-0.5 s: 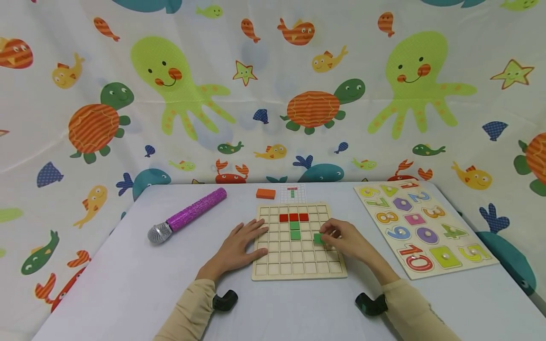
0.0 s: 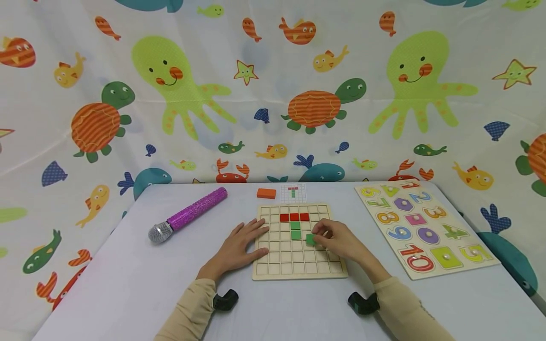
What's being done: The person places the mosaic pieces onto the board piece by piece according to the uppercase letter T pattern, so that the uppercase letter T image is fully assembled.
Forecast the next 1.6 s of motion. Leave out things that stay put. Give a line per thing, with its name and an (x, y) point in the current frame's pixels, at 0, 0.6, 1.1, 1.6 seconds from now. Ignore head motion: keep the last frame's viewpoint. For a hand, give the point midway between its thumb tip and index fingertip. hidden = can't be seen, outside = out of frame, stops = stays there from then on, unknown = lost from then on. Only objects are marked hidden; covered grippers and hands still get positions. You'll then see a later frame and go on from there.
green square mosaic tile: (311, 240) (301, 241) (297, 244) (296, 245)
right hand: (309, 238) (300, 239) (295, 243) (295, 245)

